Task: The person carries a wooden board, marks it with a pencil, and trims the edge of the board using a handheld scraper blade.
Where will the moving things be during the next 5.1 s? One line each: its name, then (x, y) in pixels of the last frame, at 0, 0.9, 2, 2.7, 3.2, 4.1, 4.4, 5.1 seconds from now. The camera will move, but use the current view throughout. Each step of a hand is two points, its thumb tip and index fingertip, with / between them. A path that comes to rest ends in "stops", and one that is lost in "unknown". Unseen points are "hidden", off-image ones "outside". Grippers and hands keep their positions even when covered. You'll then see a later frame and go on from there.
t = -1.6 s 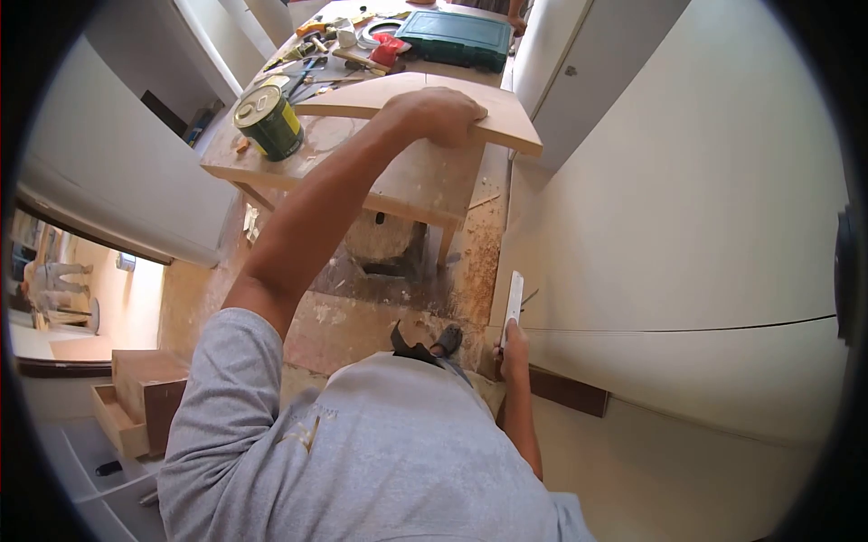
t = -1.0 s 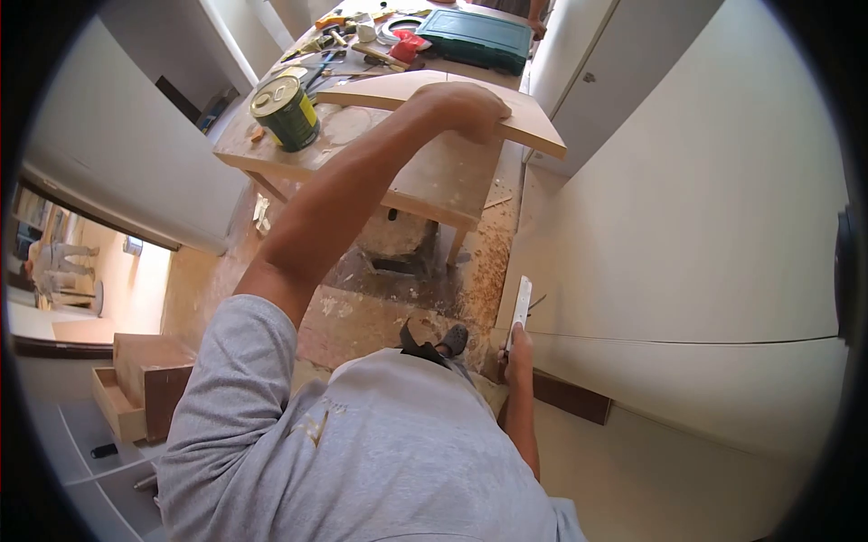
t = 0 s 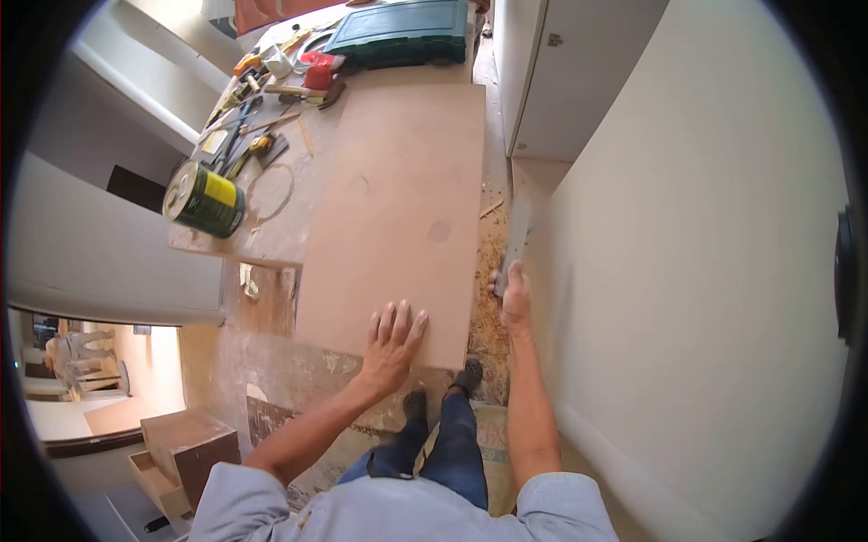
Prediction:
light plywood board: (400, 210) hidden (408, 250) (404, 209) (415, 168) (409, 239) (409, 249) (407, 207)
grey metal hand plane: (515, 244) (493, 80) (484, 292) (502, 217) (493, 77) (491, 220) (483, 305) (495, 173)
right hand: (518, 256)/(499, 268) (492, 82)/(481, 92) (483, 309)/(473, 312) (498, 233)/(487, 239) (493, 81)/(483, 88) (490, 236)/(476, 240) (474, 331)/(468, 327) (495, 180)/(484, 186)

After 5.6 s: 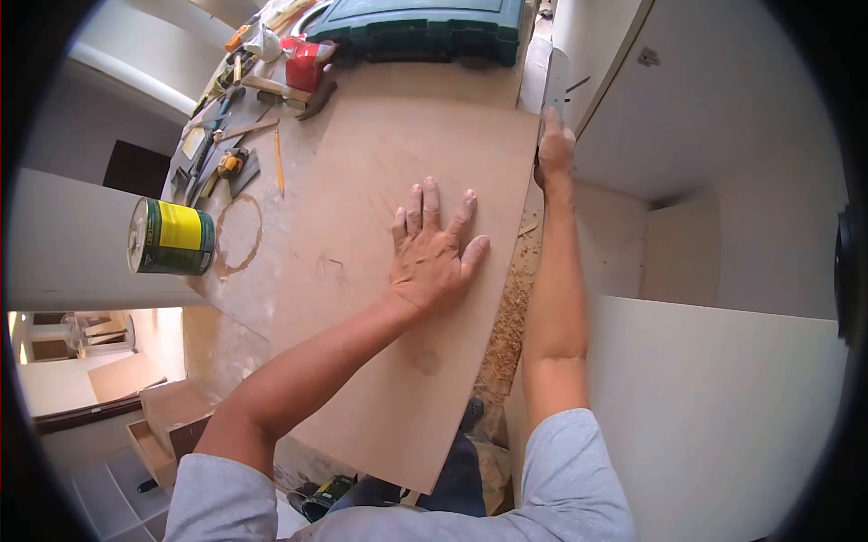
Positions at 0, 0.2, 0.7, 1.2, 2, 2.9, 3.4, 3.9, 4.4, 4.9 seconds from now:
light plywood board: (399, 291) (404, 281) (391, 319) (390, 348) (396, 288) (392, 315) (391, 350) (393, 323) (394, 285) (393, 303)
grey metal hand plane: (555, 98) (551, 128) (517, 292) (449, 470) (542, 187) (522, 275) (462, 446) (486, 424) (550, 145) (549, 134)
right hand: (551, 103)/(534, 114) (546, 138)/(527, 141) (512, 313)/(496, 301) (438, 492)/(430, 481) (535, 206)/(523, 208) (514, 297)/(498, 287) (451, 466)/(446, 456) (475, 443)/(462, 440) (544, 158)/(528, 162) (548, 142)/(528, 141)

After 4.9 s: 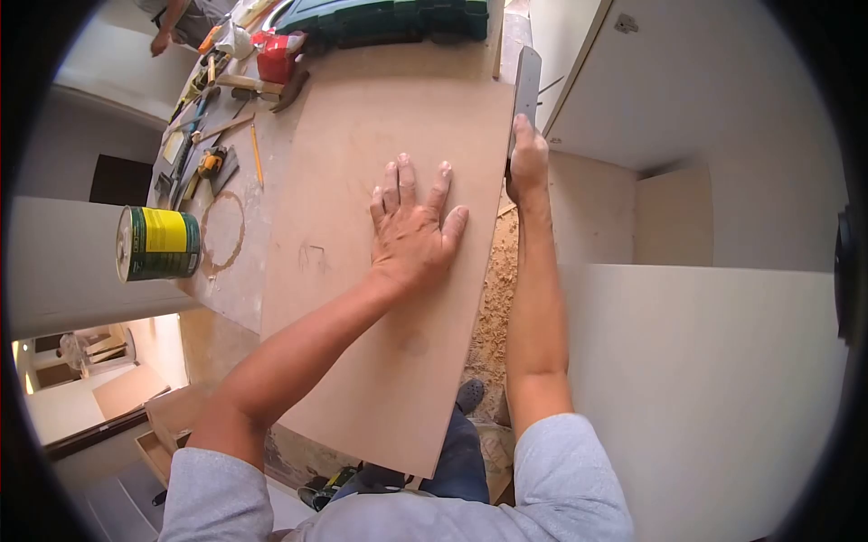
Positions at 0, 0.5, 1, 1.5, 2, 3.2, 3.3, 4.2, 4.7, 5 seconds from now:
light plywood board: (376, 285) (377, 301) (379, 332) (378, 298) (373, 265) (373, 277) (374, 270) (377, 295) (375, 294) (374, 272)
grey metal hand plane: (525, 103) (504, 256) (452, 441) (479, 383) (528, 86) (516, 186) (524, 120) (486, 327) (483, 341) (522, 143)
right hand: (524, 110)/(504, 112) (499, 278)/(482, 273) (445, 463)/(440, 453) (469, 406)/(462, 401) (523, 92)/(512, 104) (512, 205)/(503, 207) (522, 132)/(511, 141) (478, 350)/(471, 341) (476, 370)/(467, 364) (517, 158)/(506, 164)

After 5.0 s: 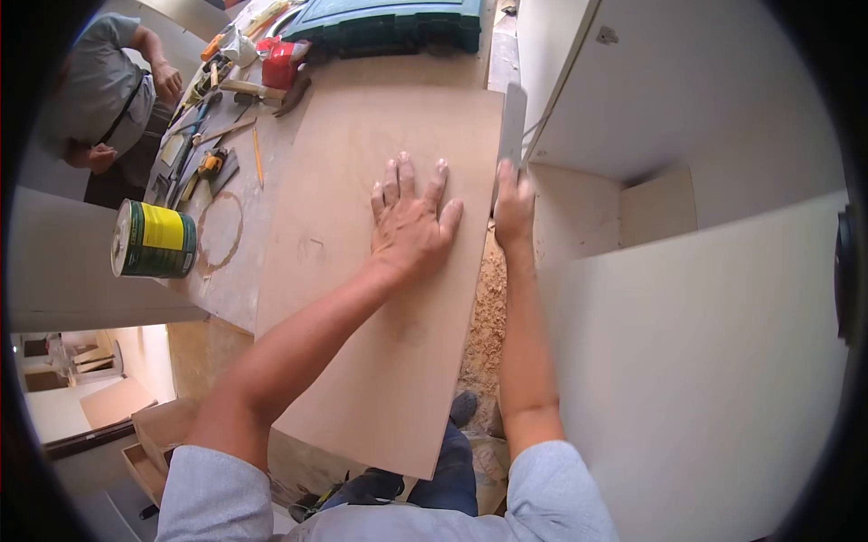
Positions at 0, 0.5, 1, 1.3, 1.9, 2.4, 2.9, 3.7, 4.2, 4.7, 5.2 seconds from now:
light plywood board: (373, 263) (377, 258) (368, 294) (370, 283) (378, 249) stops
grey metal hand plane: (511, 144) (514, 108) (475, 376) (492, 274) (513, 110) (513, 117) (503, 221) (497, 237) (515, 83) (504, 215) (515, 88)
right hand: (507, 156)/(497, 164) (511, 114)/(497, 122) (466, 393)/(459, 382) (485, 300)/(477, 299) (507, 122)/(493, 137) (510, 130)/(499, 143) (498, 242)/(486, 236) (495, 252)/(485, 246) (512, 91)/(495, 100) (501, 237)/(489, 244) (512, 94)/(497, 104)

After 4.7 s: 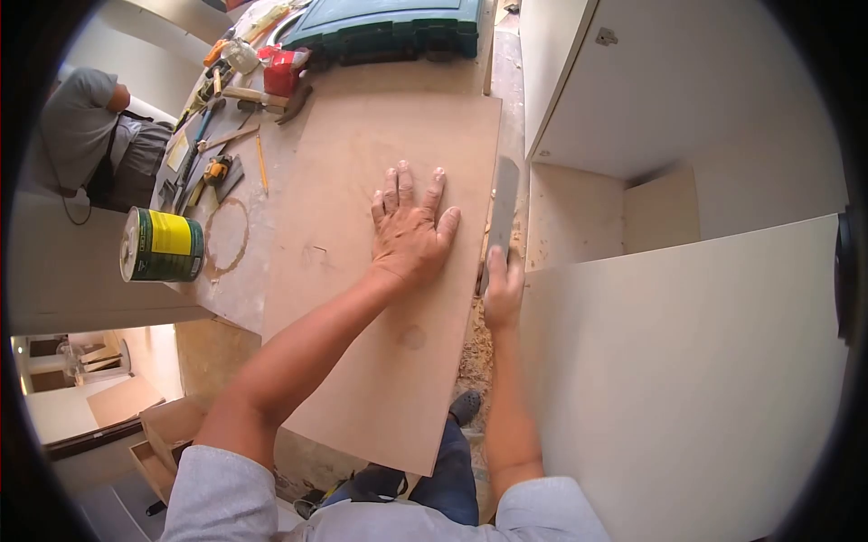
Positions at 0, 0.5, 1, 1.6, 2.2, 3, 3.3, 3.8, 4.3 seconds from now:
light plywood board: (377, 266) (377, 263) (373, 286) (373, 280) (372, 295) (371, 292) (371, 297) (371, 291) (373, 304)
grey metal hand plane: (500, 224) (512, 95) (476, 332) (507, 153) (475, 357) (482, 306) (475, 374) (503, 178) (470, 409)
right hand: (497, 245)/(486, 252) (509, 101)/(495, 110) (471, 348)/(466, 335) (507, 161)/(492, 167) (467, 380)/(460, 371) (474, 327)/(467, 326) (463, 401)/(455, 399) (501, 191)/(490, 201) (455, 433)/(452, 422)

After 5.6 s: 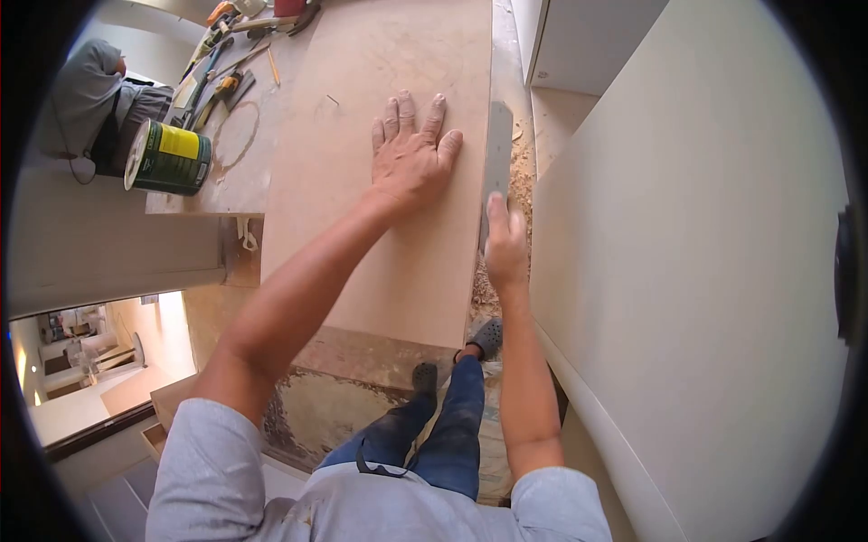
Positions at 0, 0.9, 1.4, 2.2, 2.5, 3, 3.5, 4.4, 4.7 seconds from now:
light plywood board: (382, 156) (378, 166) (379, 170) (380, 177) (380, 178) (380, 181) (382, 185) (382, 201) (382, 206)
grey metal hand plane: (496, 171) (500, 247) (499, 142) (501, 110) (487, 277) (493, 226) (482, 316) (482, 331) (491, 271)
right hand: (501, 192)/(488, 198) (494, 271)/(480, 285) (494, 158)/(484, 168) (502, 118)/(488, 132) (481, 299)/(472, 298) (492, 249)/(481, 258) (475, 339)/(465, 341) (472, 364)/(463, 354) (487, 297)/(479, 303)

